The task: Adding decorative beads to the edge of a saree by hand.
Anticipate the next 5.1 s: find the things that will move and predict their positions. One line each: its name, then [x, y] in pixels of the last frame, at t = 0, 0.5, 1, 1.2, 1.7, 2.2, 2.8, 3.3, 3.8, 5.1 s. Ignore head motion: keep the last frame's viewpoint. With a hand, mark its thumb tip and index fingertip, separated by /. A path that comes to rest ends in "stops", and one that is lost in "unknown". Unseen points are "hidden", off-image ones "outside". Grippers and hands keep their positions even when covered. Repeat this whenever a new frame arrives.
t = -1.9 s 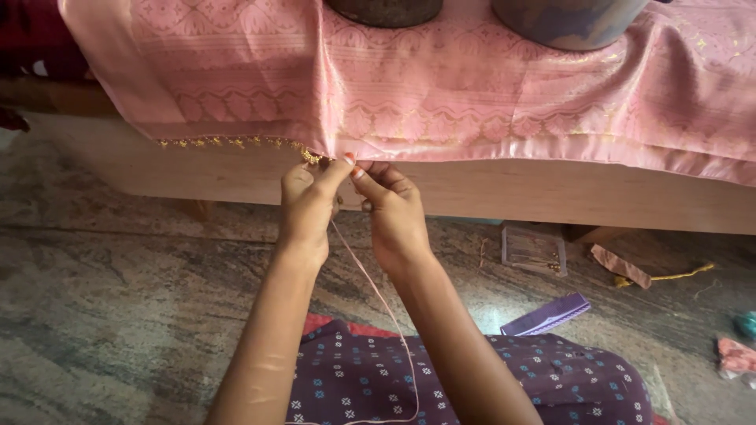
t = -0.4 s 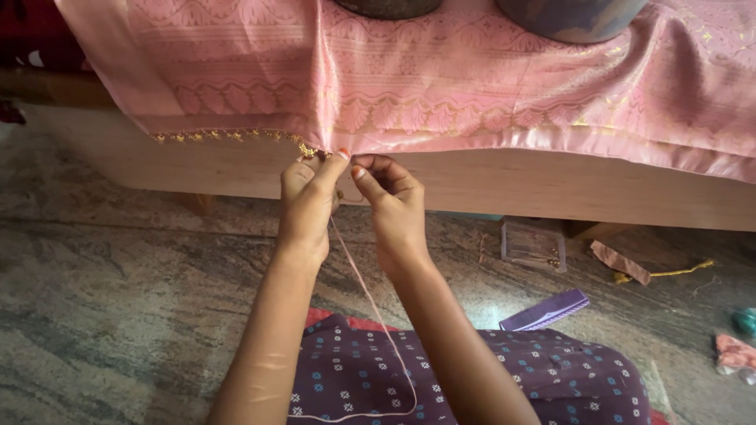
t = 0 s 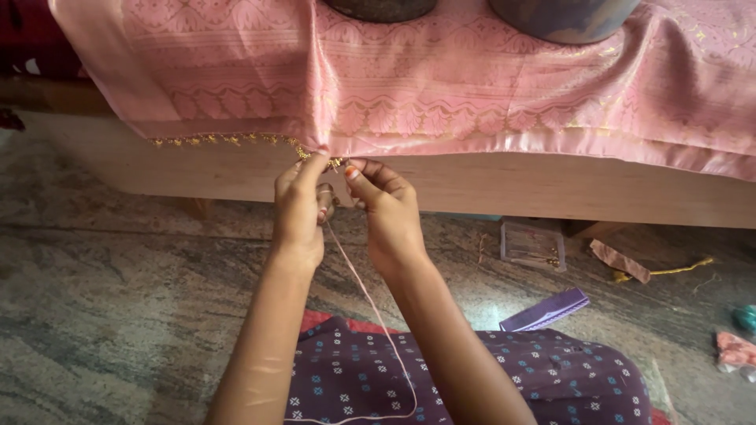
pink thread: [376, 309] [374, 308] [368, 313] [379, 310] [384, 309] [369, 318] [391, 363] [332, 344] [348, 319] [373, 310]
sewing needle: [346, 163] [344, 143] [354, 136] [354, 136] hidden hidden hidden hidden hidden hidden
small cluster of threaded gold beads: hidden [337, 199] [339, 187] [337, 187] [340, 198] [342, 208] [336, 295] [341, 265] [376, 247] [349, 225]
left hand: [325, 153]/[329, 169] [337, 157]/[335, 168] [331, 152]/[337, 156] [326, 153]/[333, 160] [344, 197]/[350, 190] [334, 215]/[339, 217] [324, 299]/[327, 306] [308, 250]/[309, 257] [326, 208]/[322, 205] [341, 159]/[346, 176]
right hand: [351, 171]/[347, 167] [363, 172]/[366, 166] [367, 140]/[368, 140] [374, 131]/[369, 131] [371, 208]/[372, 208] [372, 231]/[371, 228] [360, 176]/[361, 183] [381, 291]/[369, 291] [458, 207]/[458, 209] [361, 181]/[362, 171]

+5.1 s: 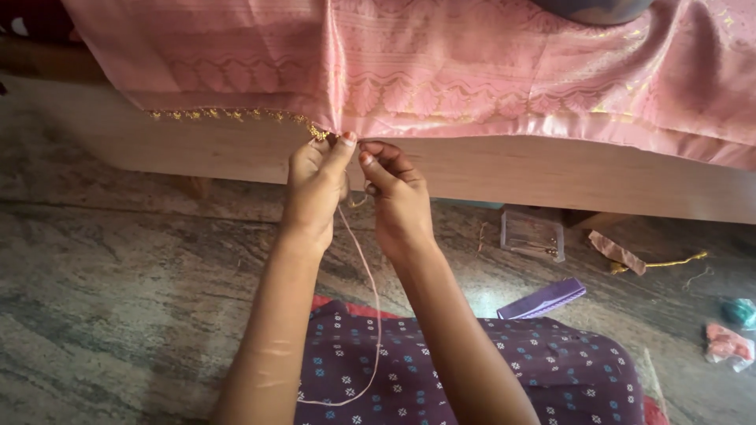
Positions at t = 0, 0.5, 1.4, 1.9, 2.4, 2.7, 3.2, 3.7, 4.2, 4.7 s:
pink thread: [373, 289] [376, 289] [382, 288] [385, 286] [381, 290] [407, 340] [340, 308] [377, 309] [391, 257] [379, 219]
small cluster of threaded gold beads: [352, 203] [352, 204] [356, 206] [358, 202] [357, 198] [351, 187] [340, 163] [343, 169] [347, 177] [344, 146]
left hand: [348, 134]/[351, 152] [349, 133]/[353, 149] [354, 133]/[358, 148] [362, 134]/[357, 149] [358, 140]/[357, 136] [342, 162]/[343, 161] [334, 199]/[346, 194] [360, 192]/[372, 190] [339, 226]/[329, 202] [337, 209]/[347, 201]
right hand: [366, 159]/[367, 149] [367, 158]/[369, 148] [375, 150]/[374, 143] [377, 154]/[376, 144] [392, 146]/[398, 130] [349, 201]/[347, 202] outside unknown

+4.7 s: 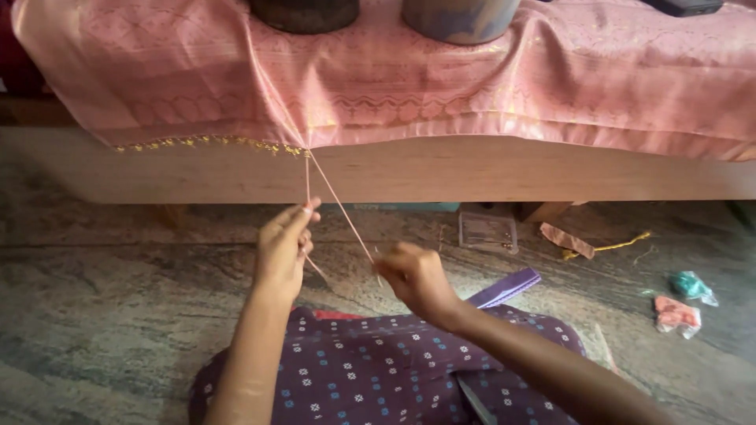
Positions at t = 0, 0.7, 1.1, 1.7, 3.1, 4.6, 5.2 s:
pink thread: [345, 215] [351, 265] [354, 267] [341, 151] [314, 150] [352, 295] [357, 277]
sewing needle: hidden hidden hidden [360, 166] [307, 195] hidden hidden
small cluster of threaded gold beads: [307, 155] [300, 142] [293, 145] [306, 187] [304, 208] hidden hidden
left hand: [307, 210]/[317, 203] [297, 152]/[307, 151] [292, 157]/[296, 157] [307, 202]/[301, 199] [300, 219]/[294, 217] [312, 230]/[314, 226] [380, 316]/[394, 312]
right hand: [380, 268]/[376, 264] [428, 406]/[409, 394] [435, 399]/[419, 393] [391, 168]/[377, 170] [319, 192]/[310, 188] [423, 417]/[414, 414] outside

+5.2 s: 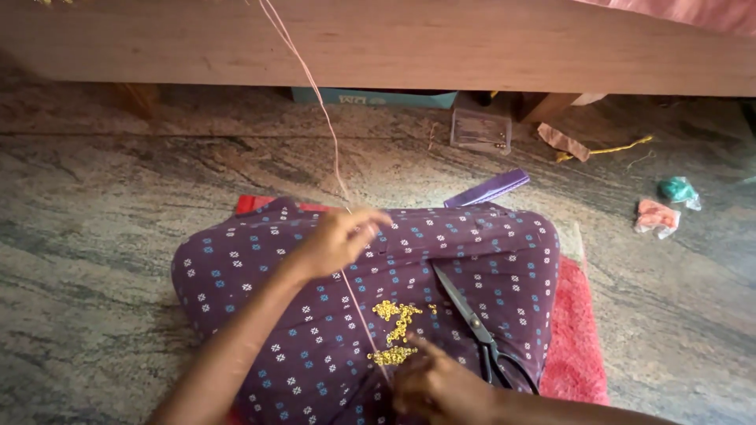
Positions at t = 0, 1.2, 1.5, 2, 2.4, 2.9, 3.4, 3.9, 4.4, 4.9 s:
pink thread: [340, 189] [406, 271] [398, 283] [345, 269] [307, 255] [297, 254] [294, 253] [295, 255] [299, 259] [349, 268]
sewing needle: hidden hidden hidden [322, 220] [302, 221] [300, 218] [301, 220] [302, 220] [300, 220] [319, 186]
small cluster of threaded gold beads: hidden [278, 308] [282, 290] [291, 243] hidden hidden hidden hidden hidden hidden
left hand: [364, 229]/[378, 226] [238, 319]/[248, 315] [259, 285]/[263, 282] [251, 239]/[257, 239] [250, 212]/[258, 212] [249, 204]/[261, 206] [250, 206]/[262, 207] [250, 206]/[262, 208] [262, 208]/[269, 211] [316, 229]/[294, 206]
right hand: [404, 404]/[402, 403] [633, 175]/[637, 172] [613, 183]/[617, 174] [333, 230]/[328, 221] [313, 222]/[310, 217] [312, 222]/[307, 213] [314, 223]/[308, 215] [314, 223]/[307, 215] [311, 223]/[310, 214] [334, 196]/[331, 191]

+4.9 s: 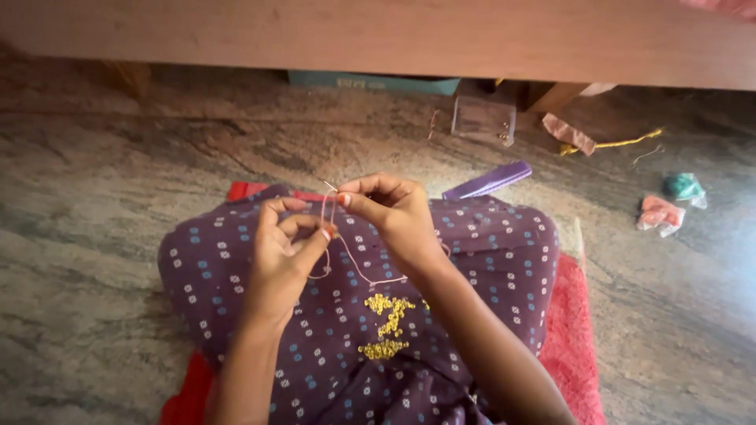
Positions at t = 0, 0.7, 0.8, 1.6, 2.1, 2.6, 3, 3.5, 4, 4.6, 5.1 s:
pink thread: [360, 274] [376, 194] [374, 197] [378, 287] [377, 270] [400, 274] [335, 138] [303, 168] [313, 171] [306, 174] [301, 177]
sewing needle: [332, 187] [447, 91] [462, 86] [474, 111] [394, 184] [403, 191] [355, 120] [297, 38] [292, 29] [289, 21] [290, 14]
small cluster of threaded gold beads: hidden [327, 280] [317, 286] [283, 302] [248, 319] [248, 319] [254, 337] [302, 240] [300, 221] [300, 216] [292, 214]
left hand: [327, 231]/[304, 206] [316, 271]/[299, 246] [306, 279]/[290, 254] [257, 268]/[248, 249] [392, 193]/[403, 178] [386, 204]/[393, 203] [302, 150]/[307, 148] [272, 3]/[261, 24] [273, 2]/[256, 28] [273, 1]/[266, 22] [270, 3]/[274, 11]
right hand: [347, 198]/[344, 192] [454, 106]/[448, 102] [468, 101]/[462, 96] [477, 127]/[488, 89] [405, 181]/[405, 175] [416, 189]/[414, 185] [569, 66]/[567, 67] [313, 53]/[310, 38] [297, 42]/[298, 32] [297, 35]/[298, 27] [306, 14]/outside

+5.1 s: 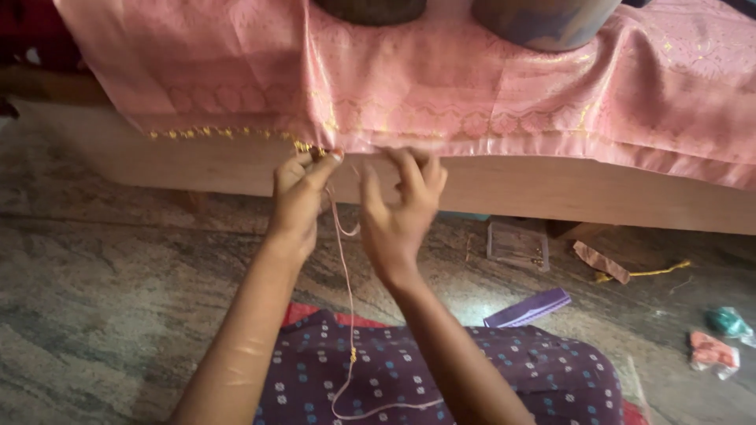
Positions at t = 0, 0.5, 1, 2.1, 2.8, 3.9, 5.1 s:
pink thread: [351, 301] [354, 285] [449, 202] [472, 251] [479, 271] [396, 211] [400, 199]
sewing needle: [351, 163] hidden hidden hidden hidden [438, 291] [371, 313]
small cluster of threaded gold beads: [353, 354] [356, 357] hidden [367, 158] [357, 156] [364, 313] [364, 327]
left hand: [336, 155]/[338, 161] [337, 151]/[333, 158] [366, 181]/[370, 193] [353, 161]/[362, 160] [344, 157]/[351, 155] [351, 314]/[349, 316] [358, 340]/[348, 335]
right hand: [370, 170]/[376, 157] [489, 173]/[485, 175] [599, 318]/[599, 319] outside outside [455, 284]/[455, 280] [381, 308]/[376, 302]

